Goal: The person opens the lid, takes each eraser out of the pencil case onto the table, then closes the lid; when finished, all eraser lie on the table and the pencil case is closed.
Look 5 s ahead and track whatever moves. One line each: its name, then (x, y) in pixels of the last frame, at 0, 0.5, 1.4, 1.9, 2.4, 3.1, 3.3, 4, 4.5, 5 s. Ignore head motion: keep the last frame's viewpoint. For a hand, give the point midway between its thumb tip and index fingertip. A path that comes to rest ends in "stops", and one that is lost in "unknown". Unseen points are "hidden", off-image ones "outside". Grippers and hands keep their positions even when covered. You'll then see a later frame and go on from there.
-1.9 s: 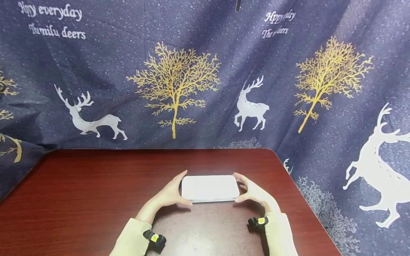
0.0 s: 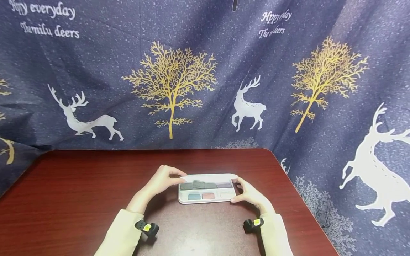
white hinged pencil case: (208, 187) (207, 182) (206, 177) stops
left hand: (185, 179) (184, 165) (181, 160) (181, 166) (180, 166) (180, 166) (179, 164) (188, 182) (190, 187) (190, 187)

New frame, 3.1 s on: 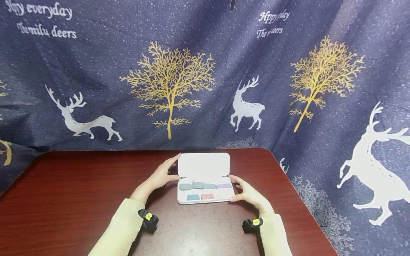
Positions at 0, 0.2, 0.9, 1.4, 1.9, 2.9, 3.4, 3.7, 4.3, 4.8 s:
gray-green eraser: (185, 186) (185, 186) (185, 186) (187, 185) (187, 185) (187, 185) (187, 185) (187, 186) (186, 184) (172, 185)
left hand: (179, 166) (178, 164) (187, 182) (189, 187) (189, 187) (189, 186) (188, 187) (188, 187) (187, 182) (175, 182)

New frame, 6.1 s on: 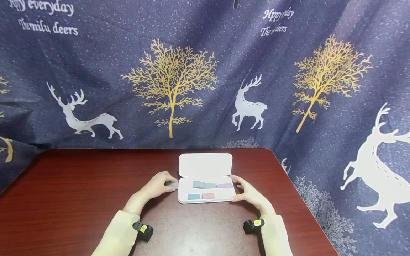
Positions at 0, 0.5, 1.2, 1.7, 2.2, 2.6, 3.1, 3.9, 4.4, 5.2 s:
gray-green eraser: (199, 184) (199, 184) (199, 184) (199, 184) (200, 185) (199, 186) (199, 186) (199, 186) (199, 185) (180, 181)
left hand: (175, 186) (175, 185) (189, 180) (199, 186) (201, 186) (201, 187) (200, 187) (200, 185) (199, 188) (179, 180)

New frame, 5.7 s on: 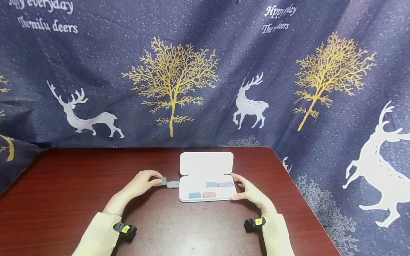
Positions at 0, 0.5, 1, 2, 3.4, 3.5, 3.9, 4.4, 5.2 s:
left hand: (161, 181) (159, 185) (161, 185) (171, 178) (213, 185) stops

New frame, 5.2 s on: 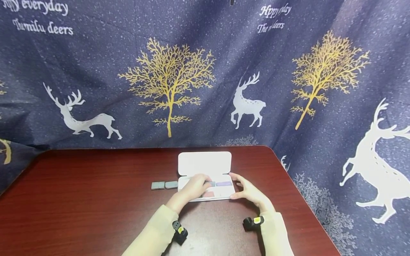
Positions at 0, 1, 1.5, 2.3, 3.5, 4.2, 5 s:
gray-green eraser: (211, 184) (166, 181) (149, 183) (145, 186) stops
left hand: (210, 184) (166, 179) (148, 182) (146, 187) (147, 186) (169, 180) (217, 183)

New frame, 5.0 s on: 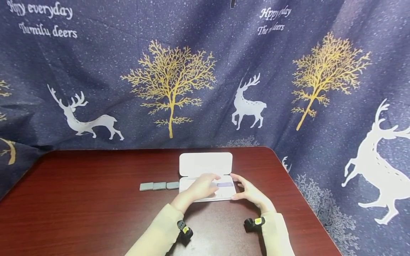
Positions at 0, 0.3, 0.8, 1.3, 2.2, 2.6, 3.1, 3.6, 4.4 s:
purple eraser: (225, 184) (225, 184) (227, 184) (227, 184) (228, 184) (228, 183) (212, 179) (175, 177) (133, 182)
left hand: (219, 184) (223, 184) (224, 186) (225, 185) (225, 184) (224, 184) (209, 180) (172, 178) (130, 183)

